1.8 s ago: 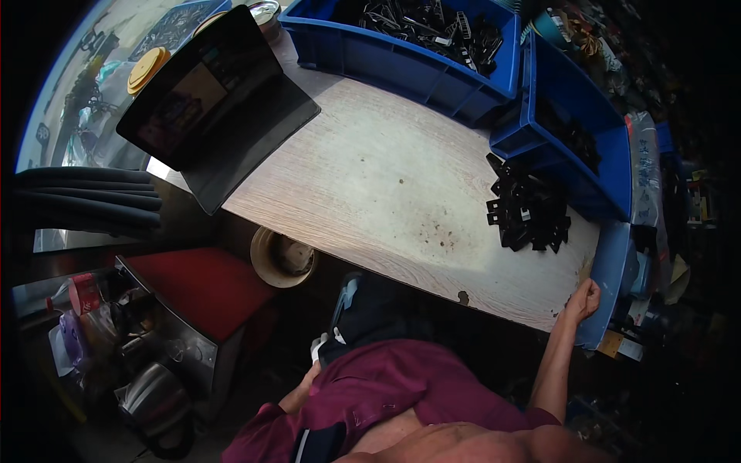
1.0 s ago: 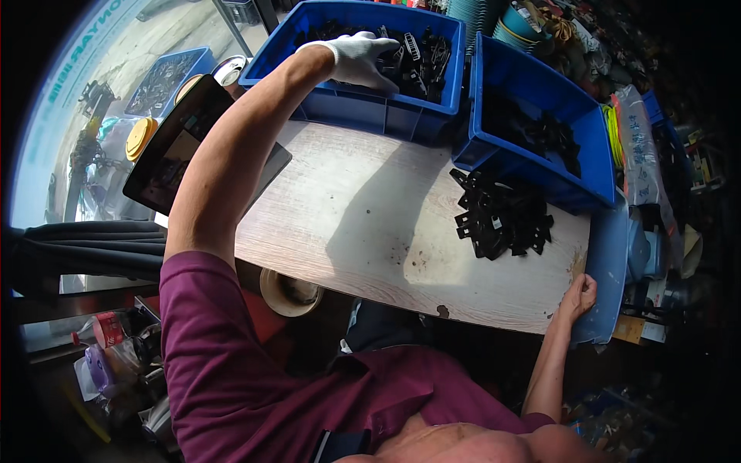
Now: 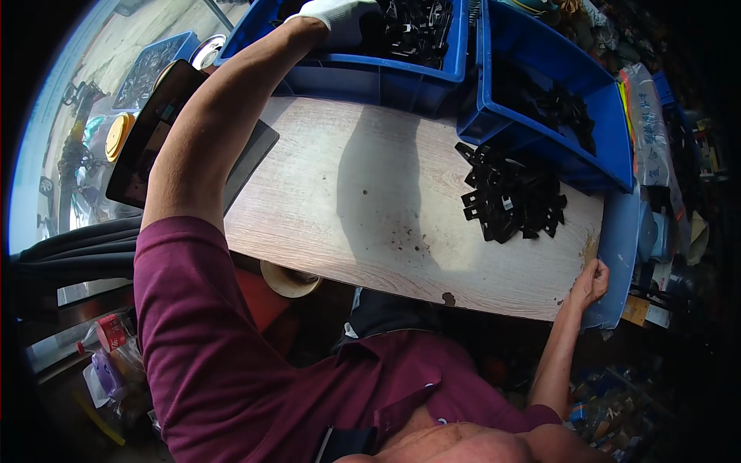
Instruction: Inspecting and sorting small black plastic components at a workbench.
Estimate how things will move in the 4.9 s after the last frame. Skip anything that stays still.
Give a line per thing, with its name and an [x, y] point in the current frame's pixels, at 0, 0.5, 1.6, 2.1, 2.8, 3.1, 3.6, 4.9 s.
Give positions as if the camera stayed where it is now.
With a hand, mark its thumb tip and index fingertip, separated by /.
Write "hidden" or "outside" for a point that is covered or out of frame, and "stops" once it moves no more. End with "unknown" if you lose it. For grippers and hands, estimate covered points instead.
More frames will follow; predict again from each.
first handful of long black plastic clips: hidden hidden hidden [330, 105] [358, 135] stops
left hand: [361, 39]/[380, 17] [355, 37]/[375, 25] outside [340, 106]/[327, 75] [338, 118]/[329, 89] [362, 49]/[358, 12] [403, 65]/[410, 27] outside

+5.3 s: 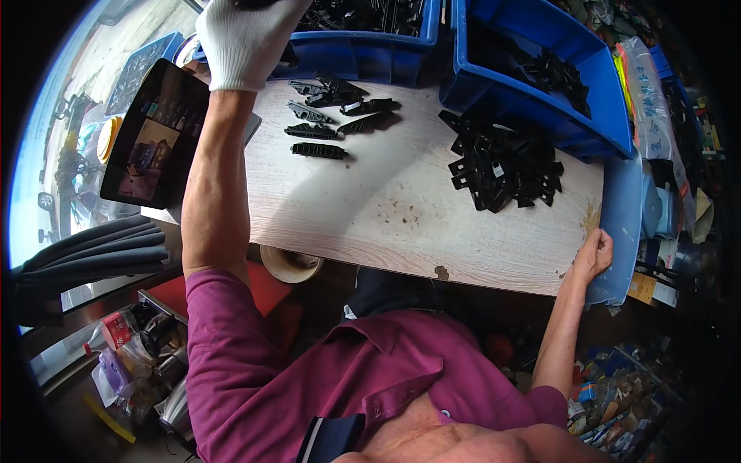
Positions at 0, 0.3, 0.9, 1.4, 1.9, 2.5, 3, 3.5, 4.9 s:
second handful of long black plastic clips: [255, 5] [303, 95] [331, 112] [331, 112] [331, 112] [331, 112] [331, 112] [331, 112] hidden
left hand: outside [317, 97]/[298, 64] [311, 90]/[298, 72] [365, 22]/outside [415, 28]/outside [397, 24]/[395, 1] [394, 4]/outside outside [347, 103]/[346, 82]

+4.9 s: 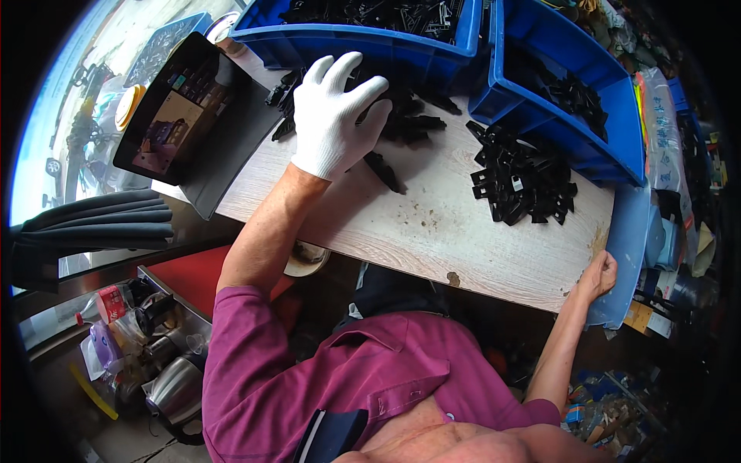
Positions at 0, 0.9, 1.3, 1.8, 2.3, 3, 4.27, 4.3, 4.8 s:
fourth handful of long black plastic clips: hidden hidden hidden hidden hidden [334, 1] [319, 87] stops
left hand: [380, 101]/[383, 80] outside [359, 5]/outside [354, 12]/outside outside outside [332, 76]/[318, 57] [328, 72]/[313, 54] [343, 2]/outside

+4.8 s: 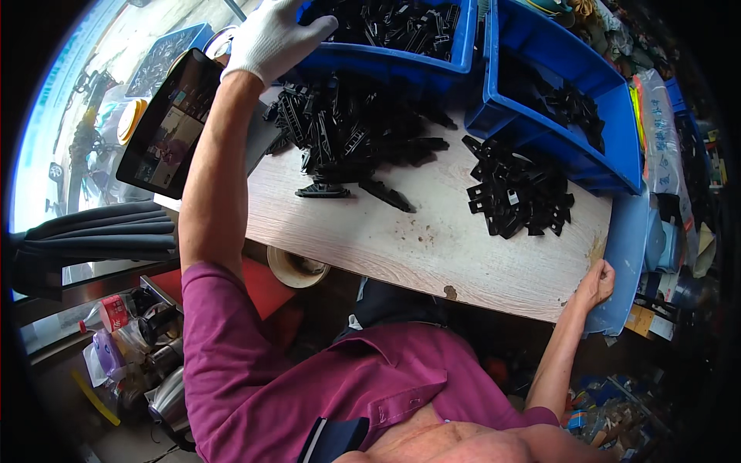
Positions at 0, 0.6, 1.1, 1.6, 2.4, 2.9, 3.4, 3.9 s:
fifth handful of long black plastic clips: hidden hidden hidden [320, 22] [300, 90] [308, 108] stops
left hand: [336, 19]/outside [344, 54]/[351, 17] [343, 39]/[349, 10] [343, 3]/outside [319, 84]/[298, 65] [279, 79]/[280, 64] [256, 101]/[250, 79] [308, 195]/[303, 188]

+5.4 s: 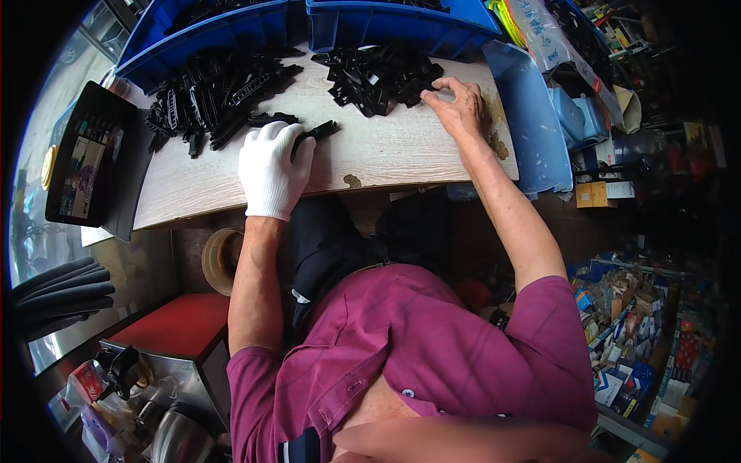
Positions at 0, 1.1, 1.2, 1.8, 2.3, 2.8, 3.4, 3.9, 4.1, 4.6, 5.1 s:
long black clip with metal insert: [316, 133] [312, 135] [312, 135] [312, 135] [363, 140] [385, 138] [382, 141] [402, 138] [422, 124] hidden hidden
long black clip with metal insert: [273, 119] [273, 119] [273, 119] [273, 119] [273, 119] [273, 119] [273, 119] [273, 119] [273, 119] [296, 112] [303, 111]
small black plastic cover: [433, 91] [420, 107] [419, 110] [407, 129] [405, 121] [397, 132] [397, 133] [405, 135] [429, 119] hidden hidden
left hand: [309, 139]/[301, 129] [426, 126]/[417, 109] [419, 126]/[417, 113] [388, 142]/[379, 121] [359, 150]/[354, 141] [372, 133]/[374, 129] [365, 127]/[370, 121] [396, 129]/[396, 122] [336, 111]/[315, 100] [310, 128]/[299, 122] [298, 111]/[290, 103]
right hand: [422, 96]/[435, 86] [422, 109]/[421, 117] [419, 113]/[418, 122] [412, 114]/[410, 135] [414, 110]/[409, 127] [410, 117]/[403, 136] [409, 122]/[403, 136] [413, 123]/[408, 134] [447, 106]/[439, 122] [454, 81]/[458, 85] [448, 83]/[450, 88]

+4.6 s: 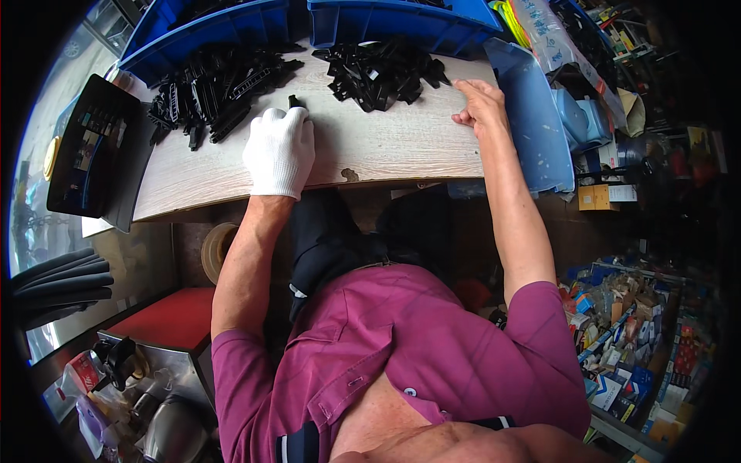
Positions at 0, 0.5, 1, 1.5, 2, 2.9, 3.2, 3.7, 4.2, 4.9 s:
long black clip with metal insert: [296, 105] [304, 105] [296, 113] [296, 113] [328, 116] [399, 125] [431, 108] [503, 93] hidden hidden
long black clip with metal insert: hidden hidden [232, 122] [232, 122] [232, 122] [232, 122] [254, 116] [292, 107] [313, 119] [313, 119]
small black plastic cover: hidden [451, 78] [397, 125] [376, 120] [394, 115] [403, 124] [439, 107] [504, 92] hidden hidden
small black plastic cover: hidden hidden hidden hidden hidden hidden hidden hidden [415, 100] [388, 118]
left hand: [310, 122]/[300, 116] [299, 105]/[291, 96] [387, 115]/[388, 104] [363, 108]/[364, 105] [319, 128]/[315, 116] [394, 125]/[391, 109] [244, 106]/[242, 93] [288, 118]/[297, 111] [297, 117]/[289, 99] [384, 129]/[381, 129]
right hand: [456, 78]/[460, 82] [450, 80]/[452, 85] [400, 117]/[399, 126] [382, 110]/[377, 118] [402, 100]/[394, 118] [415, 105]/[410, 126] [455, 95]/[448, 115] [466, 86]/[465, 96] [417, 90]/[424, 96] [395, 104]/[394, 120]

